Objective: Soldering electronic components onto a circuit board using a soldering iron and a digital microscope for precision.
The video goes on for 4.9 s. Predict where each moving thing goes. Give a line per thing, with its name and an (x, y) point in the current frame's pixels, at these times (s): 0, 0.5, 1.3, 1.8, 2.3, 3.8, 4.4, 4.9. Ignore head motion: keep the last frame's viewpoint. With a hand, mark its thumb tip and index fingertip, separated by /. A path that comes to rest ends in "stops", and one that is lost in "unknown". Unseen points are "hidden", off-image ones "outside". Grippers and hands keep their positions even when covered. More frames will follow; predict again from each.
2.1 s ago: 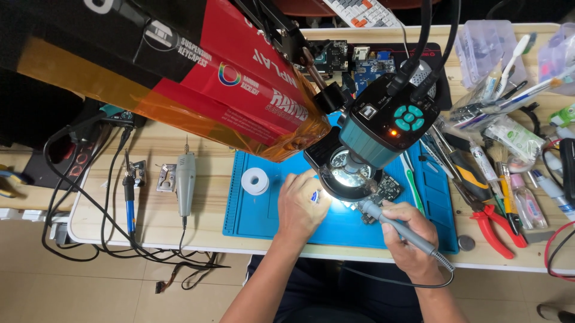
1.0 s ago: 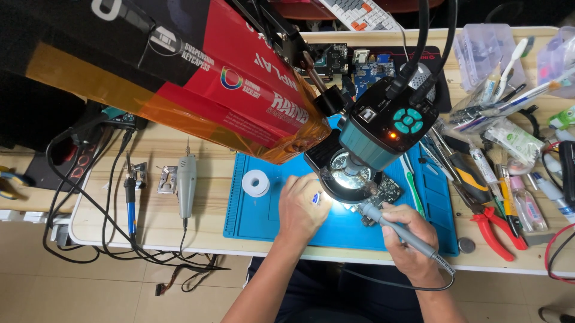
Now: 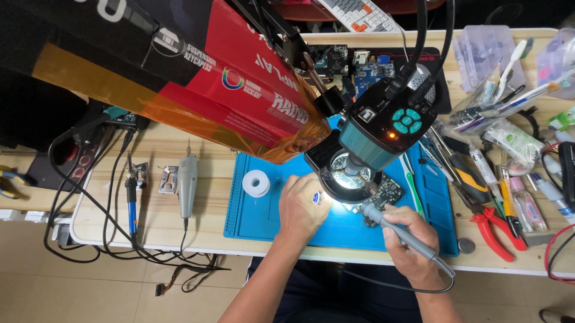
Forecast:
blue-labelled desoldering wick spool: (316, 197) (316, 198) (287, 221) hidden hidden (275, 163) stops
left hand: (317, 195)/(317, 198) (316, 195)/(317, 199) (293, 209)/(294, 212) (294, 169)/(292, 169) (295, 171)/(291, 164) (312, 196)/(310, 207) (318, 204)/(319, 196) (317, 209)/(325, 204)
right hand: (386, 228)/(385, 219) (387, 228)/(385, 220) (395, 224)/(394, 215) (403, 222)/(405, 214) (401, 223)/(406, 212) (400, 223)/(407, 212) (398, 223)/(404, 212) (382, 232)/(383, 217)

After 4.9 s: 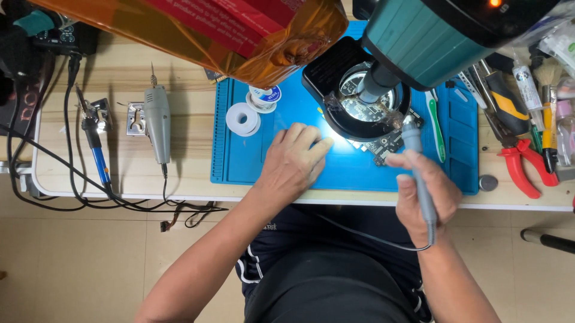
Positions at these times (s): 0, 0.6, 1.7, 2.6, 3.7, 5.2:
grey soldering iron: (420, 172) (376, 172) (359, 173) (355, 170) (360, 176) (438, 157)
left hand: (319, 148)/(328, 142) (327, 157)/(338, 155) (325, 158)/(334, 157) (328, 158)/(338, 155) (340, 160)/(339, 160) (328, 132)/(326, 124)
right hand: (401, 176)/(403, 156) (353, 163)/(363, 158) (351, 154)/(356, 147) (346, 153)/(354, 147) (347, 157)/(356, 151) (430, 152)/(426, 141)

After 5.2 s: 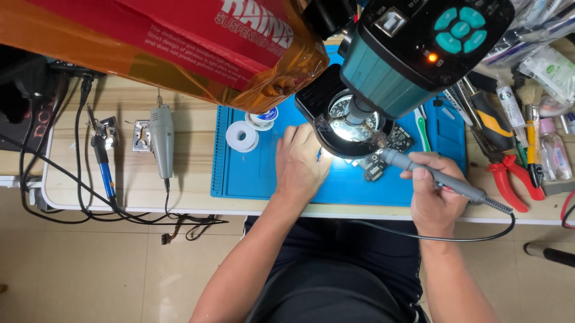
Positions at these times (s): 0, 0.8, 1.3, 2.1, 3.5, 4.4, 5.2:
grey soldering iron: (428, 173) (419, 178) (416, 178) stops
right hand: (420, 168)/(416, 157) (400, 174)/(396, 162) (399, 175)/(395, 166) stops

